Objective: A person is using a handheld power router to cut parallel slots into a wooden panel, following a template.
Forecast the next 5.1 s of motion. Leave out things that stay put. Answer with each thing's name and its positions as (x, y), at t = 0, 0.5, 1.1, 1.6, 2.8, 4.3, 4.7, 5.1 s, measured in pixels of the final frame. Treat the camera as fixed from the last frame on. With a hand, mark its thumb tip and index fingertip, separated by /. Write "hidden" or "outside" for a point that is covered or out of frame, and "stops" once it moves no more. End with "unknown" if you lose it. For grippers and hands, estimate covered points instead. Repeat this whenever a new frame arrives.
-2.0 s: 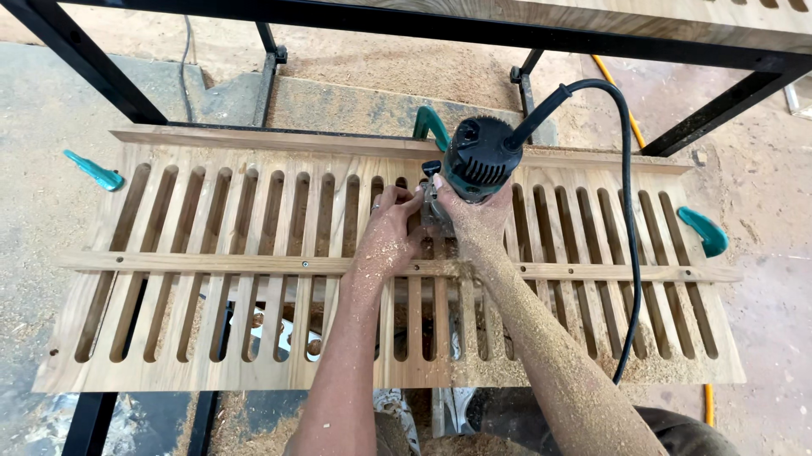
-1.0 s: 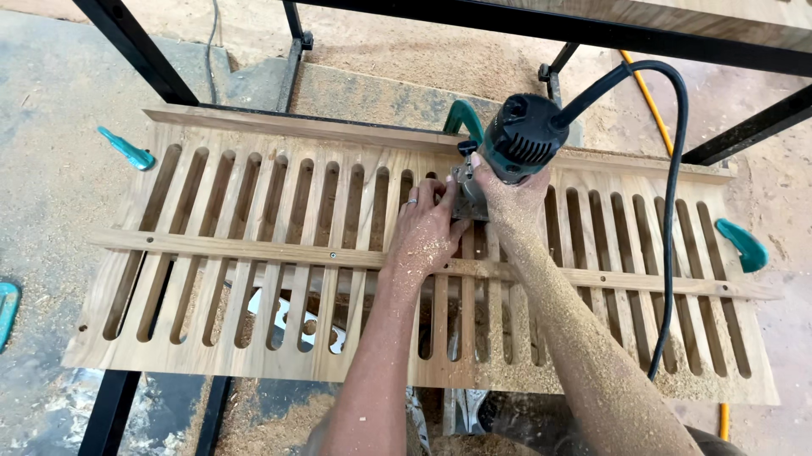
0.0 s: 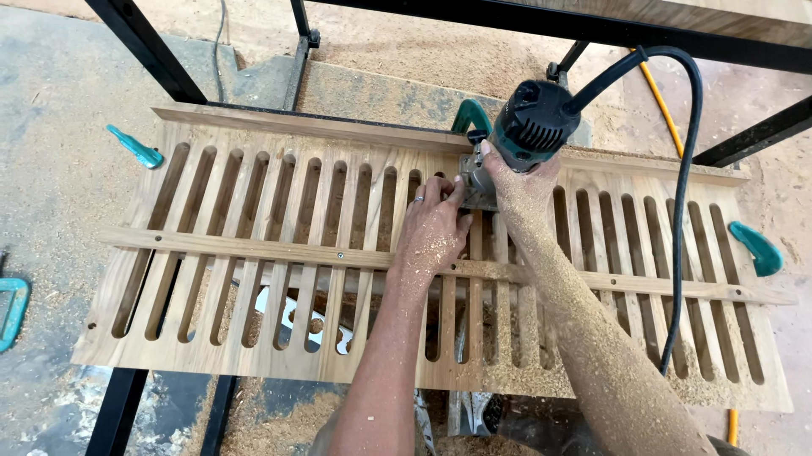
black and teal corded trim router: (520, 139) (517, 137) (519, 136) (523, 141) (518, 184) (508, 180) (507, 191) (507, 193)
left hand: (470, 221)/(462, 185) (461, 208)/(463, 186) (469, 210)/(465, 180) (456, 211)/(471, 187) (461, 230)/(460, 236) (446, 226)/(456, 226) (445, 229)/(456, 229) (442, 235)/(459, 235)
right hand: (480, 143)/(516, 117) (477, 143)/(517, 119) (476, 149)/(522, 117) (480, 152)/(526, 121) (469, 193)/(525, 160) (463, 188)/(515, 152) (459, 199)/(511, 163) (459, 204)/(505, 169)

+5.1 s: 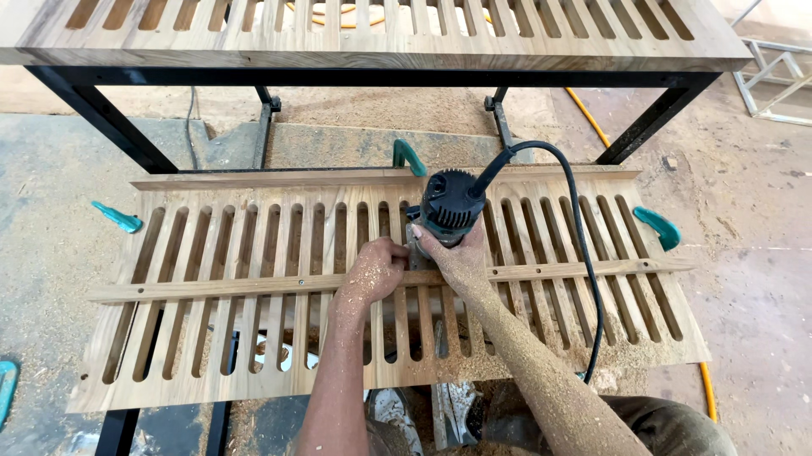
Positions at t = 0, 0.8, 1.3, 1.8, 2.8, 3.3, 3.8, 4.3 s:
black and teal corded trim router: (445, 218) (445, 218) (444, 209) (446, 191) (446, 173) (446, 173) (450, 174) (453, 204)
left hand: (398, 262)/(414, 260) (397, 259)/(411, 258) (397, 261)/(412, 263) (396, 257)/(413, 252) (408, 255)/(414, 253) (417, 227)/(418, 221) (420, 227)/(419, 223) (417, 251)/(415, 257)
right hand: (403, 233)/(439, 199) (405, 232)/(440, 200) (404, 222)/(443, 188) (405, 204)/(441, 174) (408, 182)/(441, 155) (408, 187)/(438, 159) (417, 185)/(458, 147) (417, 214)/(455, 177)

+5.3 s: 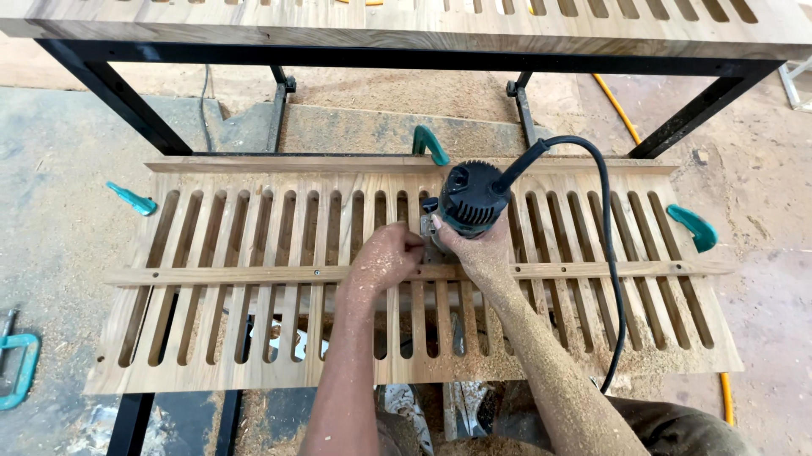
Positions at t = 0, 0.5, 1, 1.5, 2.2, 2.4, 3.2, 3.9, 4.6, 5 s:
black and teal corded trim router: (466, 209) (461, 182) (462, 159) (466, 157) (470, 193) (474, 201) (468, 201) (467, 189) (463, 168) (463, 160)
left hand: (419, 256)/(419, 263) (420, 253)/(422, 248) (410, 243)/(419, 246) (408, 247)/(413, 246) (431, 184)/(429, 150) (470, 193)/(458, 154) (472, 186)/(462, 158) (424, 247)/(406, 197) (438, 249)/(425, 197) (444, 246)/(427, 196)
right hand: (425, 221)/(468, 185) (424, 192)/(470, 154) (428, 169)/(469, 132) (428, 174)/(474, 133) (421, 203)/(469, 166) (430, 197)/(473, 159) (430, 194)/(470, 164) (417, 207)/(464, 168) (421, 185)/(468, 143) (424, 175)/(473, 129)

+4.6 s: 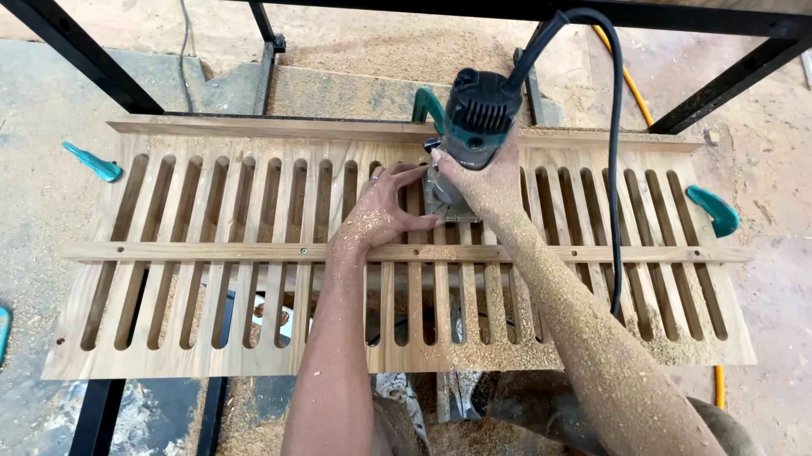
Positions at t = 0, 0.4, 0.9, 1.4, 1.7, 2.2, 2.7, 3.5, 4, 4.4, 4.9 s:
black and teal corded trim router: (472, 137) (473, 128) (472, 126) (477, 101) (452, 108) (449, 121) (446, 132) (445, 141) (442, 134) (439, 142) (442, 150)
left hand: (441, 225)/(429, 169) (448, 222)/(431, 167) (449, 223)/(433, 168) (446, 209)/(428, 149) (424, 211)/(407, 156) (423, 223)/(405, 167) (421, 228)/(404, 173) (430, 70)/(460, 82) (389, 110)/(396, 101) (403, 207)/(400, 183) (414, 226)/(398, 187)
right hand: (426, 153)/(479, 108) (430, 142)/(486, 92) (431, 141)/(482, 98) (436, 117)/(490, 68) (416, 121)/(462, 73) (401, 135)/(458, 87) (406, 145)/(459, 96) (413, 152)/(458, 105) (408, 154)/(456, 105) (413, 160)/(462, 112) (401, 164)/(453, 112)

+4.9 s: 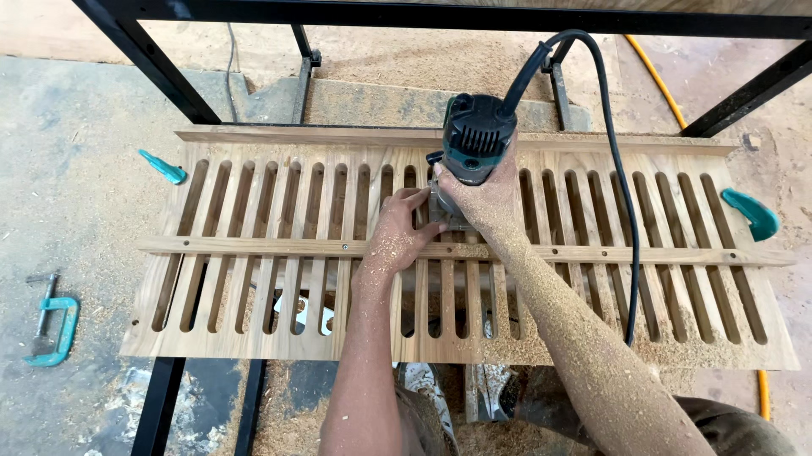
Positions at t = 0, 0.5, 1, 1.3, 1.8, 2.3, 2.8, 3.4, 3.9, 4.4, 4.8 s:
black and teal corded trim router: (472, 156) (472, 163) (474, 167) (476, 167) (477, 168) (477, 164) (478, 161) (477, 155) (477, 146) (480, 138) (482, 134)
left hand: (444, 229)/(428, 191) (446, 231)/(433, 187) (446, 231)/(438, 185) (448, 229)/(437, 182) (448, 229)/(441, 188) (450, 229)/(440, 188) (447, 225)/(436, 185) (437, 220)/(436, 187) (429, 208)/(437, 185) (442, 212)/(441, 185) (449, 210)/(441, 184)
right hand: (433, 169)/(483, 120) (431, 175)/(483, 133) (438, 181)/(489, 139) (430, 181)/(481, 138) (433, 177)/(480, 139) (427, 180)/(460, 156) (432, 178)/(461, 151) (431, 170)/(472, 135) (434, 162)/(467, 134) (433, 149)/(461, 129) (434, 146)/(470, 124)

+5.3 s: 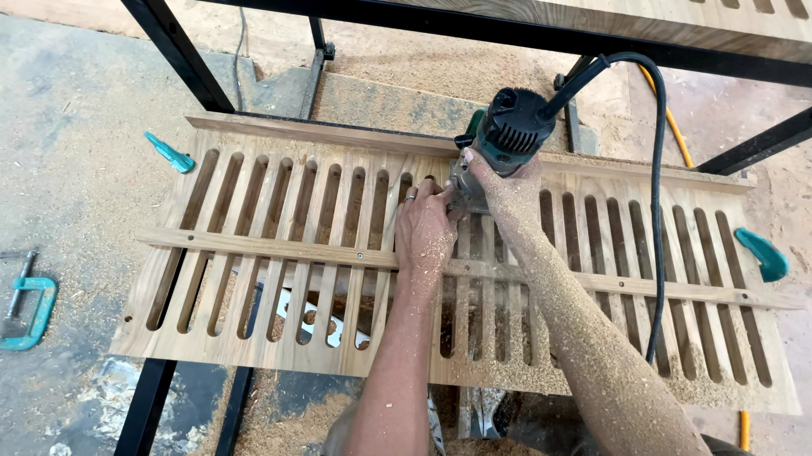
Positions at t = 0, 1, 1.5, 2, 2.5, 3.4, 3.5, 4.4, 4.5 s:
black and teal corded trim router: (504, 144) (497, 145) (500, 146) (495, 157) (494, 169) (495, 187) (499, 185) (502, 165) (504, 164)
left hand: (459, 214)/(453, 191) (459, 207)/(458, 199) (469, 204)/(458, 193) (447, 222)/(452, 205) (438, 239)/(447, 223) (442, 242)/(451, 236) (442, 239)/(454, 231) (491, 291)/(515, 260) (478, 274)/(498, 258)
right hand: (454, 150)/(492, 130) (453, 159)/(489, 135) (467, 160)/(508, 126) (459, 168)/(500, 134) (457, 175)/(498, 143) (457, 198)/(504, 160) (461, 196)/(509, 155) (465, 172)/(508, 137) (467, 173)/(510, 138)

